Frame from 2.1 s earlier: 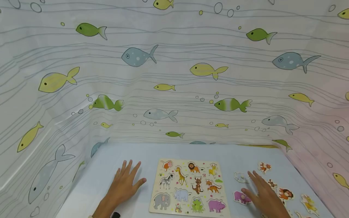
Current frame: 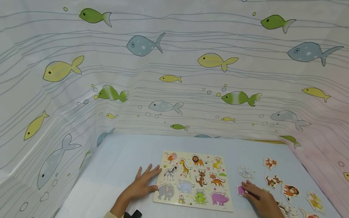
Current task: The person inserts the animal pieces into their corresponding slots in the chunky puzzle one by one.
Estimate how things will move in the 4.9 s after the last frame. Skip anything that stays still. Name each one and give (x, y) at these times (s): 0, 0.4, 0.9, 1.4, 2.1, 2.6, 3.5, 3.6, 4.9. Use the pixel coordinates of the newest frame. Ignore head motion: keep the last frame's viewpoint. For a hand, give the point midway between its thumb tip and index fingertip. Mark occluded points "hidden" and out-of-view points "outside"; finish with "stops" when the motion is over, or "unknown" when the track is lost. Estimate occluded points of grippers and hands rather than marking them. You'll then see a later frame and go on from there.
purple hippo puzzle piece: (244, 191) (244, 191) (244, 191) (243, 189) (238, 189) (230, 191) (219, 195) stops
right hand: (240, 191) (241, 190) (241, 190) (241, 189) (236, 189) (227, 191) (217, 194) (217, 195) (214, 196)

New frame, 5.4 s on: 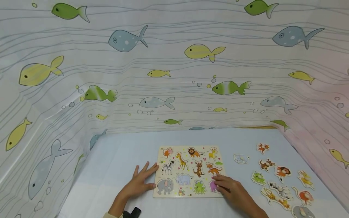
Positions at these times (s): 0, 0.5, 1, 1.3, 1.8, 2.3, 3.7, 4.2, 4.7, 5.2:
right hand: (212, 185) (212, 186) (217, 181) (225, 177) (239, 176) (253, 176) (254, 177) stops

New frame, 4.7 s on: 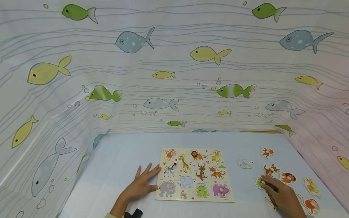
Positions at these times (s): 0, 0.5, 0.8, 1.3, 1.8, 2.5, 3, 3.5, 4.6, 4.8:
green frog puzzle piece: (262, 182) (262, 182) (261, 182) (261, 181) (257, 179) (246, 178) (233, 178) (224, 180) (204, 187) (202, 188)
right hand: (260, 184) (261, 183) (261, 183) (261, 181) (255, 178) (244, 177) (231, 178) (221, 180) (201, 187) (199, 187)

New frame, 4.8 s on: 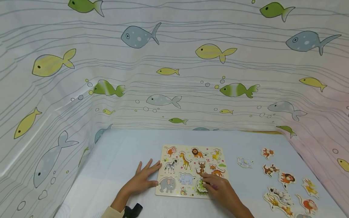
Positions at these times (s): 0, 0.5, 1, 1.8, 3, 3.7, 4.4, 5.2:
right hand: (200, 185) (197, 186) (196, 188) (196, 187) (200, 182) (239, 164) (244, 160) (243, 162)

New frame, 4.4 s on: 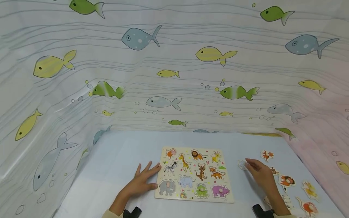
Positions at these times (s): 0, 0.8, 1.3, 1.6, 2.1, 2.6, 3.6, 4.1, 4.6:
pale blue rhino puzzle piece: (243, 165) (243, 165) (243, 165) (243, 165) (242, 165) (242, 165) (241, 163) (229, 163) (222, 164)
right hand: (244, 163) (243, 164) (242, 165) (243, 165) (242, 165) (242, 164) (241, 162) (229, 163) (223, 165)

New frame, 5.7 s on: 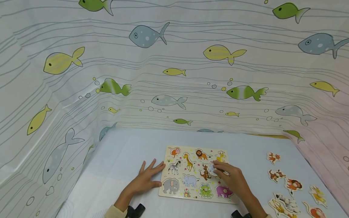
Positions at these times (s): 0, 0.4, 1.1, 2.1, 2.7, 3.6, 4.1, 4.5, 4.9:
pale blue rhino puzzle piece: (213, 169) (209, 170) (197, 175) (189, 179) stops
right hand: (211, 171) (206, 172) (194, 176) (185, 180) (184, 181) (183, 181) (183, 181) (186, 173) (208, 163)

